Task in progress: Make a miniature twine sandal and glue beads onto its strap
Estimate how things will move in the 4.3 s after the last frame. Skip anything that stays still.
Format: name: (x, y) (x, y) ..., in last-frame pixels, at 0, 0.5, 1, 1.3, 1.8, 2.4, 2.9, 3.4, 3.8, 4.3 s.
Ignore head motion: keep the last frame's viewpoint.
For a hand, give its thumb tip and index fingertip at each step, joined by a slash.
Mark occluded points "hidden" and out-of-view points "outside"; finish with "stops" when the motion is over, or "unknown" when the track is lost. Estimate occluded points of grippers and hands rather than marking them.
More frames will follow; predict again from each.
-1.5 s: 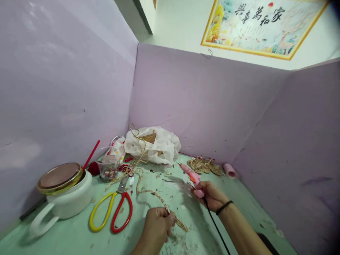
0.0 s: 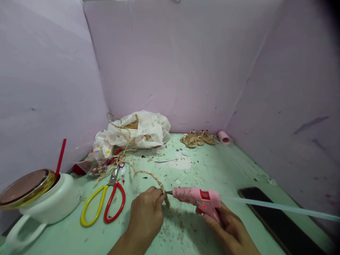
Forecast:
pink hot glue gun: (201, 198) (201, 197) (201, 197) (201, 198) (202, 198) (201, 198) (202, 199) (202, 200) (202, 200) (199, 168)
braided twine sandal piece: (164, 193) (163, 191) (164, 192) (164, 192) (162, 189) (162, 190) (159, 187) (157, 184) (156, 183) (156, 188)
left hand: (159, 196)/(162, 207) (159, 195)/(163, 207) (162, 195)/(164, 205) (164, 194)/(165, 202) (162, 191)/(163, 196) (163, 192)/(164, 198) (160, 189)/(161, 193) (159, 184)/(158, 191) (157, 183)/(156, 190) (159, 189)/(158, 199)
right hand: (204, 213)/(198, 200) (205, 214)/(199, 199) (204, 212)/(196, 201) (205, 212)/(198, 204) (206, 213)/(205, 218) (207, 213)/(202, 212) (207, 214)/(202, 212) (207, 215)/(202, 210) (206, 216)/(200, 206) (197, 174)/(201, 183)

